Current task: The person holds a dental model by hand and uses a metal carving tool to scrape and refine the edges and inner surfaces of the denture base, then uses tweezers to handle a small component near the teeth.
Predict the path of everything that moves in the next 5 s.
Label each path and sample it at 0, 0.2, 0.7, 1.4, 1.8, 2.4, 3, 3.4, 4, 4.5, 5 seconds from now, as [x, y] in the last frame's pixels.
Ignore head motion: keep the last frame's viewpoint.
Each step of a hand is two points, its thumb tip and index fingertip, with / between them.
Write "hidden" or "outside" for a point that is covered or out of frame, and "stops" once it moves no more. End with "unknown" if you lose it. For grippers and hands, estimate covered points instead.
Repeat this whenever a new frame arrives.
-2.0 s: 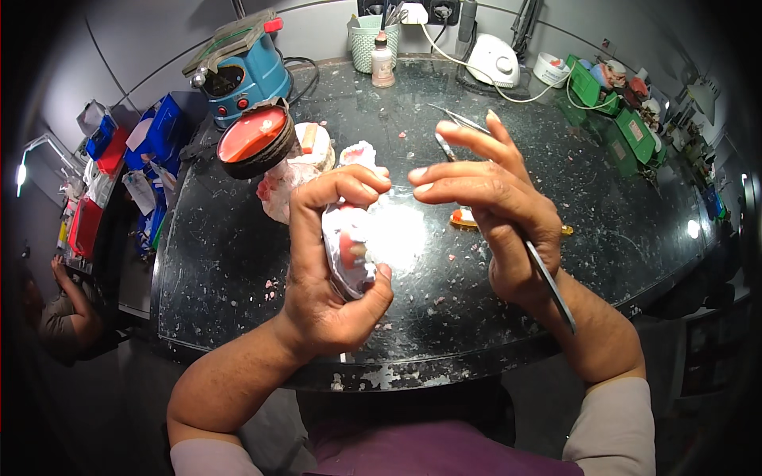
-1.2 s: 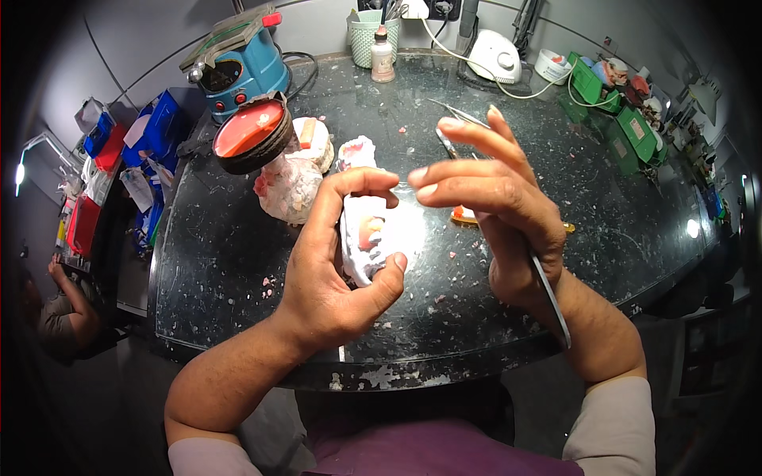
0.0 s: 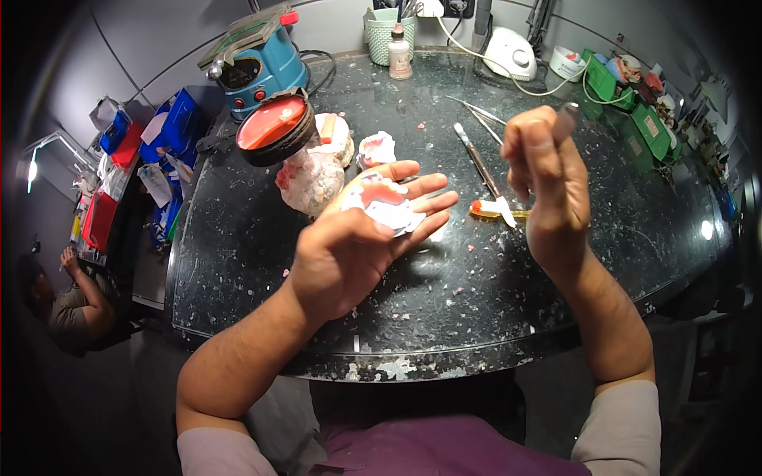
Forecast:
white dental model with pink wax denture: [381, 202] [376, 203] [371, 211] [390, 208] [403, 210] [380, 207] [368, 205] [371, 193] [366, 202] [372, 202] [380, 211]
flat-handled metal scalpel: [557, 131] [527, 126] [467, 154] [444, 207] stops
double-ended metal carving tool: [488, 129] [488, 129] [488, 129] [488, 129] [506, 139] [513, 131] [562, 152] [508, 225] [502, 245] [501, 244] [493, 242]
left hand: [379, 220]/[421, 164] [342, 180]/[429, 176] [309, 143]/[418, 189] [362, 238]/[418, 160] [433, 242]/[401, 170] [427, 243]/[375, 158] [424, 233]/[368, 161] [408, 231]/[342, 152] [403, 230]/[337, 136] [406, 231]/[374, 139] [407, 234]/[383, 152]
right hand: [533, 122]/[509, 144] [501, 120]/[486, 123] [464, 167]/[466, 161] [517, 122]/[516, 119] [505, 141]/[507, 135] [516, 127]/[521, 126] [519, 131]/[484, 127] [449, 227]/[446, 201] [442, 244]/[447, 232] [440, 239]/[447, 223] [437, 238]/[438, 220]

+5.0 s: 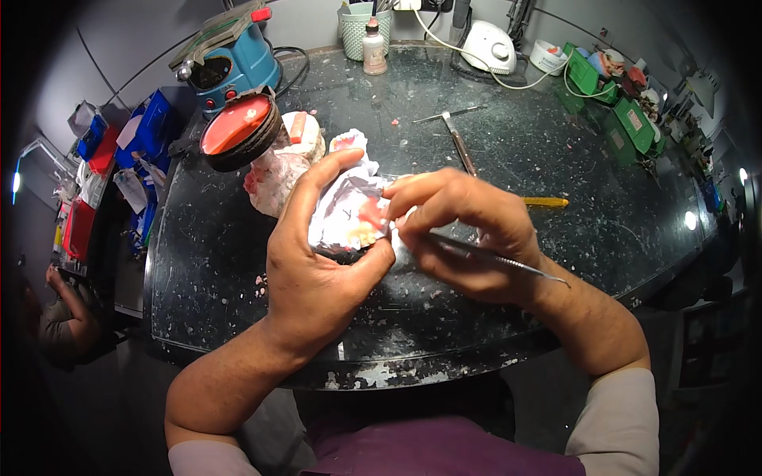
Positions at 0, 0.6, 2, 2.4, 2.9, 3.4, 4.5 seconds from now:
white dental model with pink wax denture: [350, 214] [348, 213] [342, 222] [337, 220] [337, 223] [341, 225] [331, 226]
double-ended metal carving tool: [469, 249] [463, 255] [528, 147] [478, 235] [490, 246] [474, 267] [479, 233]
left hand: [379, 238]/[352, 152] [376, 235]/[356, 158] [383, 237]/[339, 149] [371, 238]/[335, 145] [366, 235]/[329, 139] [374, 239]/[338, 145] [366, 230]/[323, 146]
right hand: [411, 242]/[410, 224] [418, 245]/[416, 230] [523, 155]/[442, 150] [425, 244]/[403, 208] [410, 252]/[410, 225] [401, 267]/[415, 258] [424, 250]/[403, 216]

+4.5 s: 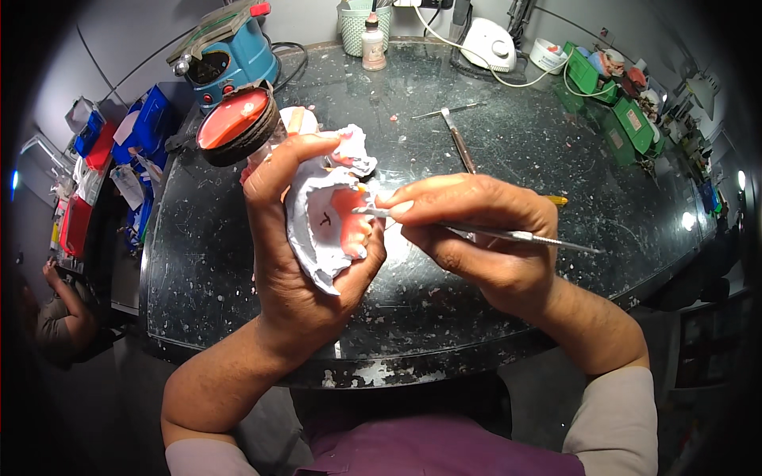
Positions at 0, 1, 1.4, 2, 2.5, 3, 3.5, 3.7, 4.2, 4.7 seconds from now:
white dental model with pink wax denture: [329, 223] [333, 231] [334, 232] [329, 227] [321, 251] [321, 250] [324, 234] [327, 236] [329, 233] [334, 235]
double-ended metal carving tool: [479, 231] [494, 253] [497, 251] [497, 261] [514, 280] [509, 280] [503, 277] [500, 273] stops
left hand: [365, 227]/[322, 141] [369, 241]/[327, 150] [370, 241]/[324, 146] [372, 242]/[325, 146] [398, 268]/[296, 163] [395, 278]/[289, 166] [390, 259]/[304, 148] [389, 253]/[309, 147] [387, 243]/[327, 152] [388, 243]/[336, 154]
right hand: [423, 248]/[402, 213] [416, 263]/[411, 242] [416, 261]/[412, 239] [411, 265]/[406, 249] [445, 277]/[425, 270] [442, 282]/[416, 278] [415, 283]/[408, 265] [414, 281]/[411, 259] [413, 285]/[403, 260] [416, 280]/[404, 258]

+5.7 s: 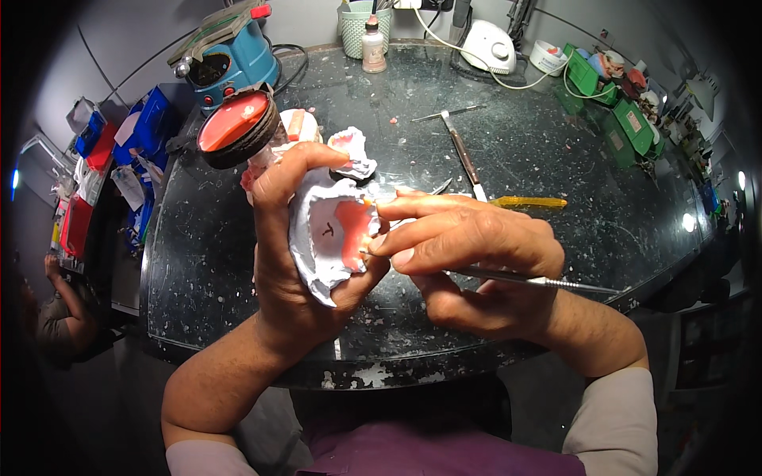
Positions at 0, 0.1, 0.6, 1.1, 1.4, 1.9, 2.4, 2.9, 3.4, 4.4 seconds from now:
white dental model with pink wax denture: [333, 233] [333, 233] [335, 237] [327, 234] [328, 234] [328, 233] [333, 220] [337, 211] [343, 217] [353, 242]
double-ended metal carving tool: [494, 275] [493, 275] [501, 278] [502, 269] [499, 276] [498, 271] [538, 245] [473, 132] [517, 127] [498, 230]
left hand: [383, 245]/[331, 153] [382, 243]/[331, 152] [382, 241]/[335, 158] [376, 247]/[318, 152] [382, 250]/[313, 150] [386, 251]/[313, 148] [382, 225]/[326, 146] [383, 224]/[331, 156] [381, 230]/[341, 155] [413, 274]/[379, 182]
right hand: [409, 282]/[400, 261] [409, 284]/[399, 263] [410, 278]/[401, 264] [414, 280]/[411, 260] [410, 280]/[407, 262] [413, 280]/[409, 259] [474, 235]/[423, 226] [465, 150]/[435, 141] [499, 128]/[433, 146] [427, 251]/[424, 235]

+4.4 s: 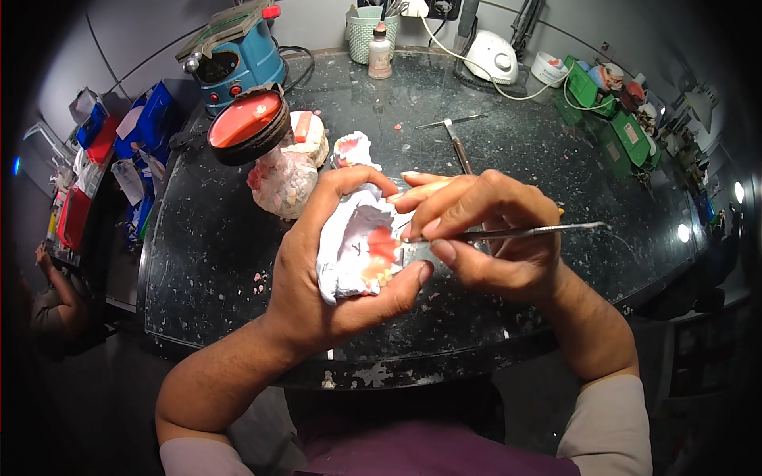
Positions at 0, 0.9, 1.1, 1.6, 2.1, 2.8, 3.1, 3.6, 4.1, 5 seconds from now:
white dental model with pink wax denture: [360, 244] [361, 224] [358, 221] [357, 213] [349, 214] [355, 216] [356, 214] [346, 206] [375, 206] [204, 217]
double-ended metal carving tool: [500, 234] [494, 221] [494, 232] [565, 194] [488, 123] [521, 107] [525, 104] [517, 117] [503, 135] [507, 144]
left hand: [417, 276]/[387, 186] [413, 256]/[385, 183] [406, 255]/[383, 181] [335, 180]/[393, 197] [307, 162]/[398, 197] [337, 189]/[400, 197] [341, 199]/[401, 198] [331, 190]/[392, 189] [349, 191]/[391, 199] [183, 217]/[193, 187]
right hand: [431, 253]/[430, 238] [428, 240]/[426, 226] [427, 239]/[425, 225] [506, 151]/[493, 140] [472, 126]/[461, 108] [515, 99]/[462, 121] [518, 101]/[472, 131] [504, 102]/[467, 129] [496, 137]/[509, 136] [276, 215]/[311, 136]

